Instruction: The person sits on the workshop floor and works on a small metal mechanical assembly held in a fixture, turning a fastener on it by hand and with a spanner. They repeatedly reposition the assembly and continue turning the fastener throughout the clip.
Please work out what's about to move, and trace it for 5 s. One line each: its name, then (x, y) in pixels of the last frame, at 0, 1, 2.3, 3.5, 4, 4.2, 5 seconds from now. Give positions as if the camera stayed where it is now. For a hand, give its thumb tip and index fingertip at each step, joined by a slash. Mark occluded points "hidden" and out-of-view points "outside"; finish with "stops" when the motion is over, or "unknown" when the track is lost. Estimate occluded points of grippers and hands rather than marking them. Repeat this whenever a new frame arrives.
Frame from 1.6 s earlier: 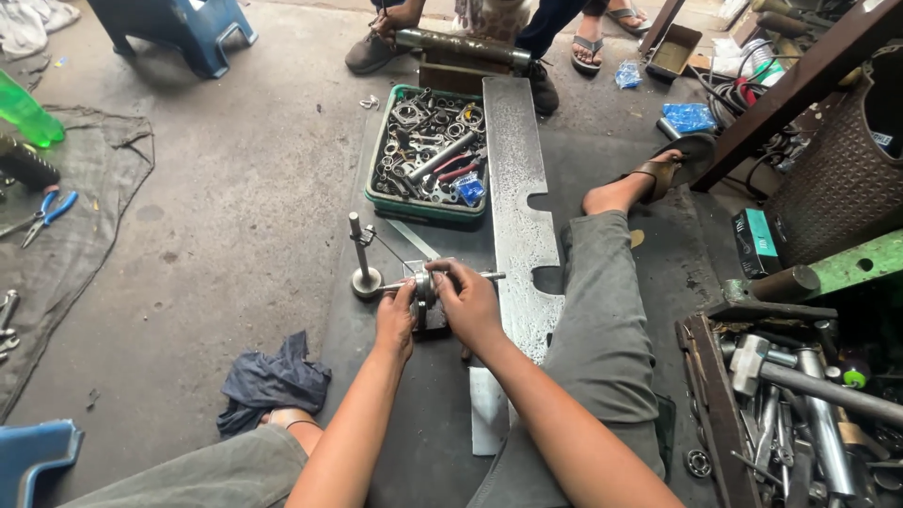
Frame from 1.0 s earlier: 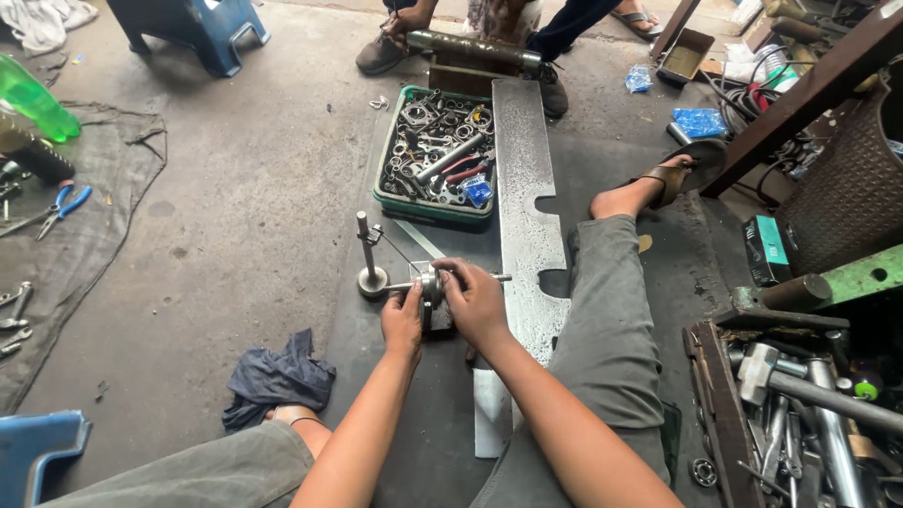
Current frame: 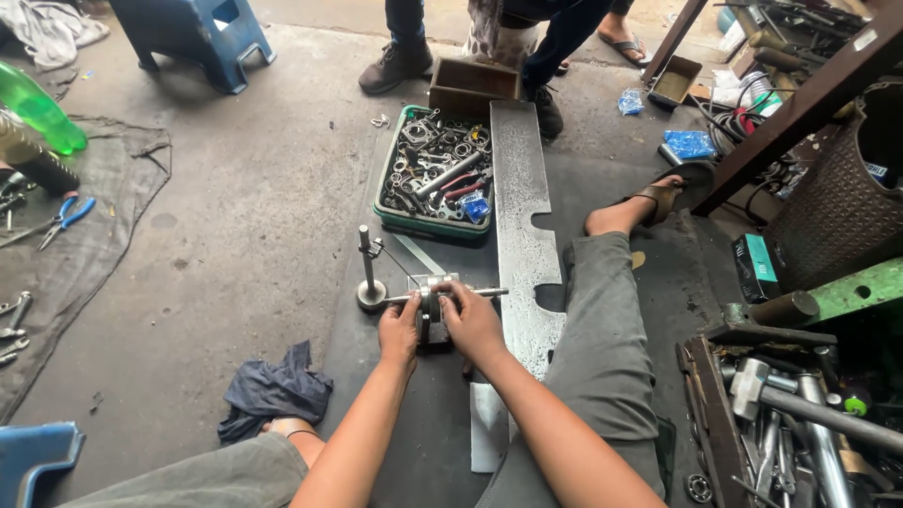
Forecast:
small steel crankshaft assembly: (430, 298) (435, 296) (430, 301) (447, 320) (436, 311) (433, 300) (438, 295)
left hand: (415, 296)/(419, 294) (423, 308)/(419, 287) (420, 312)/(416, 290) (412, 322)/(404, 313) (406, 301)/(408, 299) (404, 293)/(411, 294) (422, 293)/(423, 286)
right hand: (442, 299)/(437, 290) (449, 290)/(442, 281) (441, 300)/(433, 292) (456, 309)/(449, 302) (451, 316)/(445, 309) (444, 310)/(437, 302) (449, 293)/(445, 284)

